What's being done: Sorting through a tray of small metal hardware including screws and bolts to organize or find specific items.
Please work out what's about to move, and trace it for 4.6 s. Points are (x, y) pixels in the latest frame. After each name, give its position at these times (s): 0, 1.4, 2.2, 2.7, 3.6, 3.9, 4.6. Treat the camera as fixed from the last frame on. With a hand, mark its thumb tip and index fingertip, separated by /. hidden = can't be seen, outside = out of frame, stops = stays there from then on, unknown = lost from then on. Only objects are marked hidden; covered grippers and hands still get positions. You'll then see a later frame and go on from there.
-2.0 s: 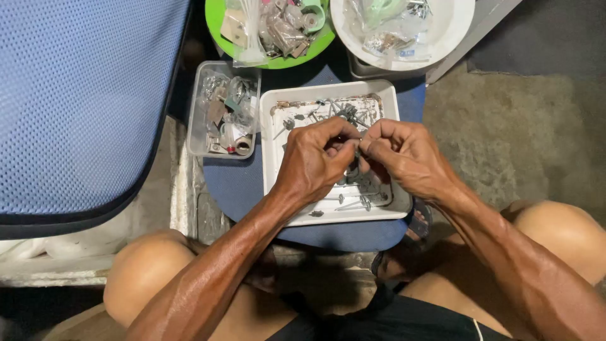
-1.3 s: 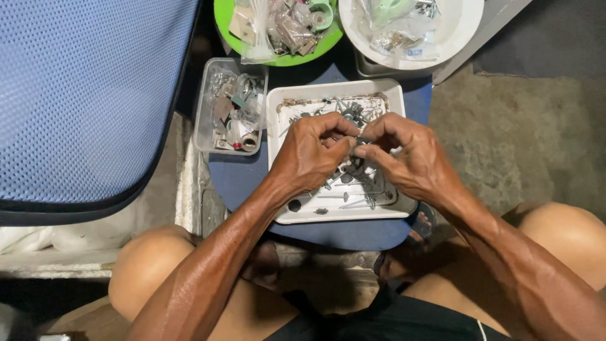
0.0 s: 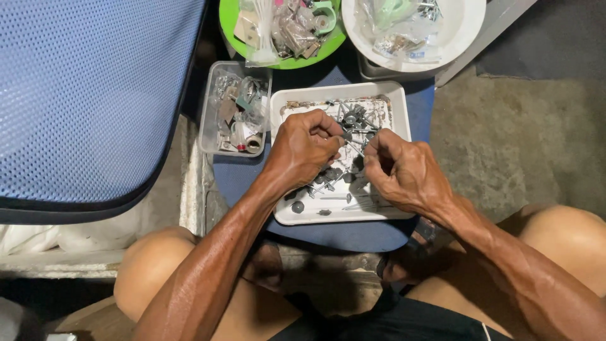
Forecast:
silver roofing nail: hidden hidden (381, 163) (373, 152) (368, 139) (363, 149) hidden
silver roofing nail: hidden hidden (361, 203) (361, 203) (361, 203) (361, 203) (356, 183)
left hand: (337, 144)/(340, 139) (325, 171)/(330, 168) (351, 179)/(348, 173) (353, 143)/(357, 142) (355, 146)/(366, 138) (353, 152)/(368, 145) (315, 161)/(318, 159)
right hand: (368, 161)/(371, 160) (365, 204)/(367, 199) (390, 171)/(397, 165) (383, 162)/(389, 159) (370, 148)/(373, 140) (369, 145)/(376, 143) (352, 204)/(343, 200)

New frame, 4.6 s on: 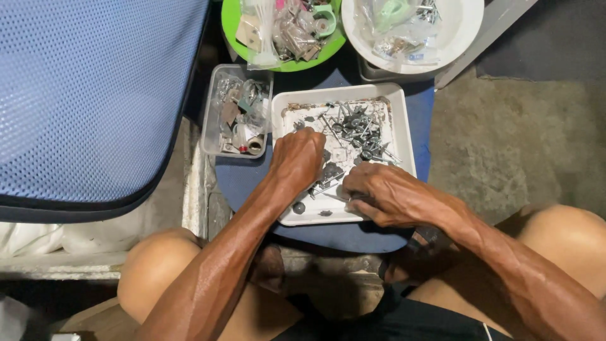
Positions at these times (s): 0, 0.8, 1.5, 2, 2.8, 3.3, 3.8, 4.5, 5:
silver roofing nail: (354, 181) (348, 155) (355, 156) hidden hidden hidden hidden hidden hidden
silver roofing nail: hidden hidden hidden hidden (353, 159) (351, 160) (355, 157) (350, 137) hidden
black rubber washer: hidden hidden hidden hidden (341, 149) (343, 151) (349, 148) (347, 132) hidden
left hand: (314, 161)/(318, 159) (326, 148)/(334, 139) (342, 158)/(352, 155) (322, 171)/(327, 168) (332, 153)/(342, 147) (337, 154)/(347, 152) (340, 153)/(350, 148) (339, 133)/(347, 127) (315, 147)/(321, 150)
right hand: (351, 203)/(342, 198) (359, 165)/(356, 161) (359, 162)/(357, 154) (365, 203)/(361, 197) (361, 171)/(366, 170) (358, 172)/(364, 173) (364, 164)/(367, 169) (356, 151)/(350, 121) (351, 158)/(347, 146)

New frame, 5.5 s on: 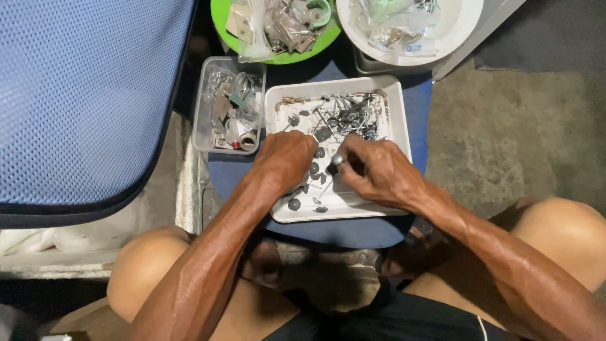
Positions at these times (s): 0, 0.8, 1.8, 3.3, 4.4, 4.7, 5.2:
silver roofing nail: (337, 160) (345, 147) hidden hidden hidden hidden hidden
silver roofing nail: hidden hidden hidden (346, 133) (337, 143) (337, 145) (339, 153)
left hand: (298, 159)/(301, 160) (321, 147)/(319, 151) (297, 107)/(307, 108) (336, 135)/(343, 131) (323, 145)/(332, 136) (325, 146)/(332, 140) (327, 155)/(335, 145)
right hand: (347, 167)/(343, 164) (349, 152)/(347, 146) (361, 145)/(358, 139) (349, 136)/(344, 125) (351, 158)/(347, 145) stops

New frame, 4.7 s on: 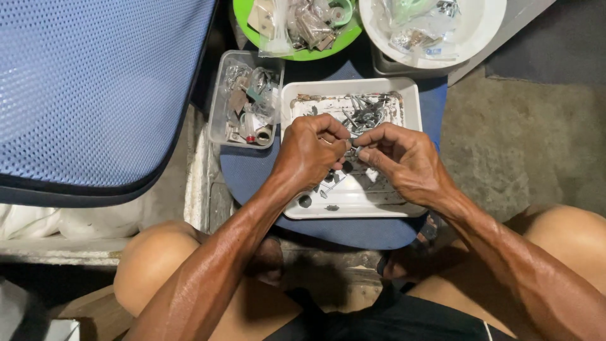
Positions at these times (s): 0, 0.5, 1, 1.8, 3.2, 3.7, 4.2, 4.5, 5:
silver roofing nail: hidden hidden hidden hidden (375, 145) (359, 152) (361, 152) (357, 144) (366, 143)
black rubber washer: hidden hidden hidden hidden hidden (347, 144) (358, 147) (355, 138) (363, 142)
left hand: (342, 145)/(348, 139) (343, 154)/(350, 145) (349, 151)/(356, 144) (326, 141)/(340, 128) (317, 168)/(322, 170) (336, 151)/(340, 149) (355, 153)/(356, 153) (350, 143)/(351, 141) (357, 147)/(360, 143)
right hand: (365, 156)/(362, 146) (366, 154)/(359, 146) (364, 156)/(360, 147) (374, 141)/(371, 131) (375, 132)/(373, 135) (373, 157)/(369, 164) (372, 161)/(367, 162) (366, 161)/(361, 129) (368, 156)/(366, 141)

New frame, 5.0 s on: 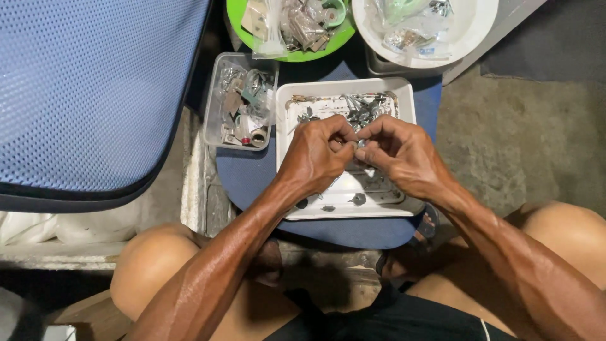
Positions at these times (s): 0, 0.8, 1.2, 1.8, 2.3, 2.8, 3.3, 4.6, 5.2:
silver roofing nail: hidden hidden hidden (380, 143) (364, 134) (368, 134) (371, 131) hidden hidden
left hand: (351, 147)/(354, 143) (323, 136)/(330, 131) (322, 171)/(327, 173) (336, 157)/(341, 159) (344, 159)/(347, 153) (342, 154)/(343, 157) (343, 130)/(345, 129) (310, 161)/(316, 159) (314, 159)/(318, 156)
right hand: (362, 155)/(360, 140) (372, 160)/(369, 156) (361, 168)/(360, 164) (385, 147)/(374, 137) (373, 139)/(371, 137) (376, 136)/(372, 136) (380, 138)/(374, 139) (405, 158)/(400, 152) (411, 178)/(403, 146)

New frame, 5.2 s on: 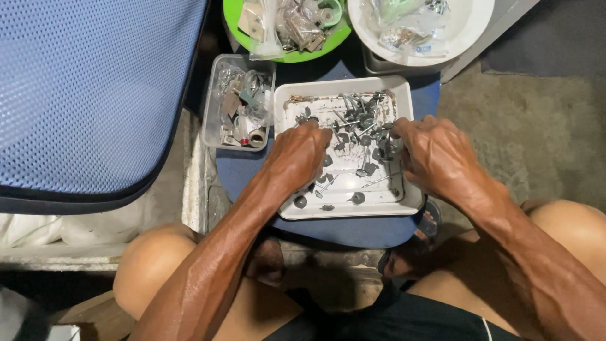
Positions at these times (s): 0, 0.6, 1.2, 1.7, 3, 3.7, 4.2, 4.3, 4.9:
silver roofing nail: hidden (394, 131) (375, 136) (364, 139) hidden hidden hidden hidden hidden
silver roofing nail: hidden hidden hidden hidden hidden (362, 129) (371, 149) hidden hidden
left hand: (316, 156)/(321, 154) (335, 154)/(336, 155) (347, 143)/(351, 136) (351, 143)/(357, 136) (323, 146)/(326, 143) (370, 141)/(362, 133) (365, 160)/(363, 154) (352, 156)/(349, 151) (348, 134)/(343, 137)
right hand: (413, 175)/(406, 142) (395, 142)/(388, 140) (377, 145)/(368, 136) (368, 140)/(356, 124) (403, 153)/(401, 148) (367, 139)/(363, 139) (381, 152)/(378, 149) (398, 143)/(400, 137) (371, 179)/(366, 168)

